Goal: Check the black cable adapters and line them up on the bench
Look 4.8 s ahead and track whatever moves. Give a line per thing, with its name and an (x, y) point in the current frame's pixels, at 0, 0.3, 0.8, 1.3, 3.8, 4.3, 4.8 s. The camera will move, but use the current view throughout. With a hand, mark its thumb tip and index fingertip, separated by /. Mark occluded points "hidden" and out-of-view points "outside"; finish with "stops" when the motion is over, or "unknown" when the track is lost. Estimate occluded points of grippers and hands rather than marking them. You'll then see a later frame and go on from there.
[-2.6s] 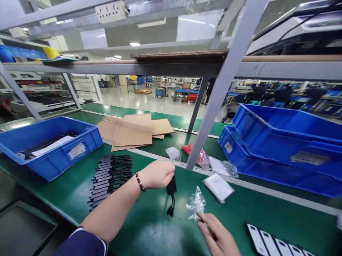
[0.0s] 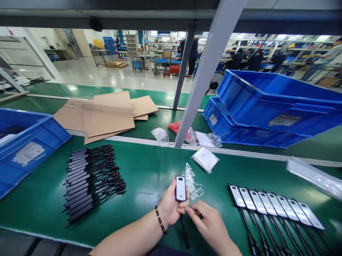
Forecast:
black cable adapter with silver face: (181, 188) (182, 189) (208, 190) (231, 198) hidden hidden hidden
bunch of black cable adapters: (93, 181) (93, 181) (93, 181) (93, 181) (93, 181) (96, 176) (98, 176)
left hand: (174, 178)/(187, 187) (175, 179)/(188, 190) (194, 200)/(206, 200) (205, 217)/(216, 226) (74, 173)/(67, 166) (79, 148)/(75, 144) (82, 149)/(82, 146)
right hand: (190, 207)/(193, 213) (184, 216)/(188, 227) (209, 220)/(213, 229) (233, 210)/(241, 219) unknown

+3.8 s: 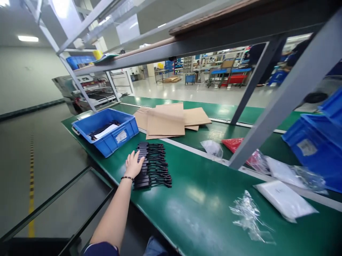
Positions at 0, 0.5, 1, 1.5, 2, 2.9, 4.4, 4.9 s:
bunch of black cable adapters: (151, 166) (152, 166) (152, 166) (171, 172) (193, 178) (193, 174) stops
black cable adapter with silver face: (142, 186) (142, 186) (143, 184) (159, 196) (181, 202) (194, 206) (243, 224) (242, 221)
small green-handled tool: hidden hidden (193, 205) (191, 204) (220, 220) hidden hidden hidden
left hand: (143, 158)/(139, 151) (145, 142)/(143, 139) (146, 144)/(146, 141) (163, 148)/(163, 145) (183, 150)/(182, 146) (189, 204)/(189, 200) (235, 210)/(246, 224) (235, 209)/(244, 222)

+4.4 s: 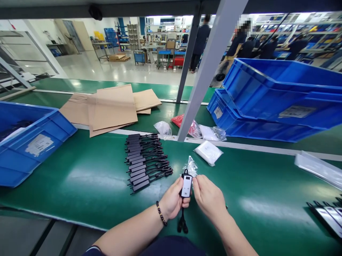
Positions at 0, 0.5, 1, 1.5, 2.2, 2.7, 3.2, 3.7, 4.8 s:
black cable adapter with silver face: (186, 186) (185, 185) (182, 179) (226, 192) (278, 206) stops
black cable adapter with silver face: (141, 186) (141, 186) (141, 186) (141, 186) (144, 193) (172, 193) (180, 189) (181, 190) (177, 183)
left hand: (181, 177)/(189, 183) (180, 176)/(188, 182) (175, 173)/(187, 178) (184, 207)/(187, 196) (140, 200)/(143, 192) (175, 183)/(169, 167) (174, 178)/(187, 184) (175, 181)/(185, 187) (169, 177)/(184, 181)
right hand: (194, 181)/(195, 187) (197, 183)/(200, 195) (201, 175)/(205, 177) (231, 212)/(235, 221) (199, 202)/(194, 195) (177, 216)/(183, 228) (189, 200)/(191, 202) (188, 184)/(191, 190) (195, 188)/(198, 189)

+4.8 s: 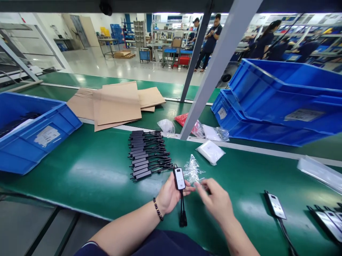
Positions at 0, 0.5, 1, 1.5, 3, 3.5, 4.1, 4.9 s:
black cable adapter with silver face: (180, 178) (236, 193) (268, 203) stops
black cable adapter with silver face: (143, 175) (143, 175) (143, 175) (146, 182) (180, 184) (180, 183) (178, 180) (260, 202)
left hand: (172, 172)/(187, 178) (166, 193)/(166, 185) (138, 183)/(135, 182) (136, 188)/(139, 190) (174, 176)/(183, 183) (174, 175)/(183, 181) (171, 175)/(184, 175) (137, 182)/(134, 177)
right hand: (197, 185)/(200, 186) (239, 211)/(243, 220) (263, 212)/(270, 223) (182, 192)/(178, 185) (188, 179)/(190, 185) (191, 181)/(193, 193) (190, 195)/(190, 195) (260, 215)/(266, 229)

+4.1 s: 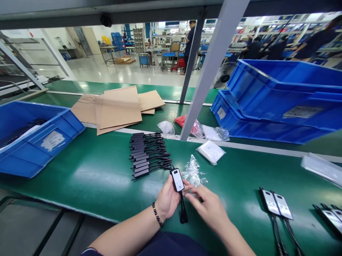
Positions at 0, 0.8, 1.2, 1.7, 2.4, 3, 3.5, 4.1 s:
black cable adapter with silver face: (177, 180) (261, 201) (259, 198) stops
black cable adapter with silver face: (142, 173) (142, 173) (142, 173) (161, 188) (179, 182) (180, 185) (178, 183) (174, 178)
left hand: (170, 175)/(183, 174) (138, 183)/(135, 178) (134, 181)/(135, 184) (156, 176)/(154, 182) (171, 172)/(185, 179) (172, 174)/(183, 185) (170, 172)/(181, 183) (167, 171)/(180, 179)
right hand: (190, 194)/(189, 194) (261, 214)/(269, 228) (233, 200)/(242, 209) (169, 207)/(168, 215) (184, 195)/(187, 196) (186, 178)/(189, 184) (190, 177)/(193, 189) (187, 191)/(189, 193)

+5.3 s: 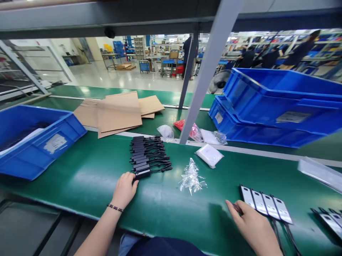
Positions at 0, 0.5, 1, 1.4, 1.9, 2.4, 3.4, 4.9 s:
black cable adapter with silver face: (282, 210) (282, 210) (282, 210) (282, 210) (282, 210) (282, 210) (282, 210) (300, 220)
black cable adapter with silver face: (142, 174) (147, 177) (157, 189) (180, 188) (180, 189) (180, 189) (187, 188) (255, 201)
left hand: (136, 180)/(136, 180) (143, 188)/(140, 174) (158, 189)/(160, 177) (175, 174)/(187, 183) (175, 176)/(187, 184) (176, 176)/(187, 186) (182, 182)/(191, 183) (232, 211)/(225, 194)
right hand: (226, 203)/(238, 216) (199, 196)/(210, 205) (182, 206)/(178, 197) (196, 192)/(197, 199) (187, 183)/(190, 190) (186, 184)/(189, 194) (189, 205)/(192, 215) (303, 225)/(309, 221)

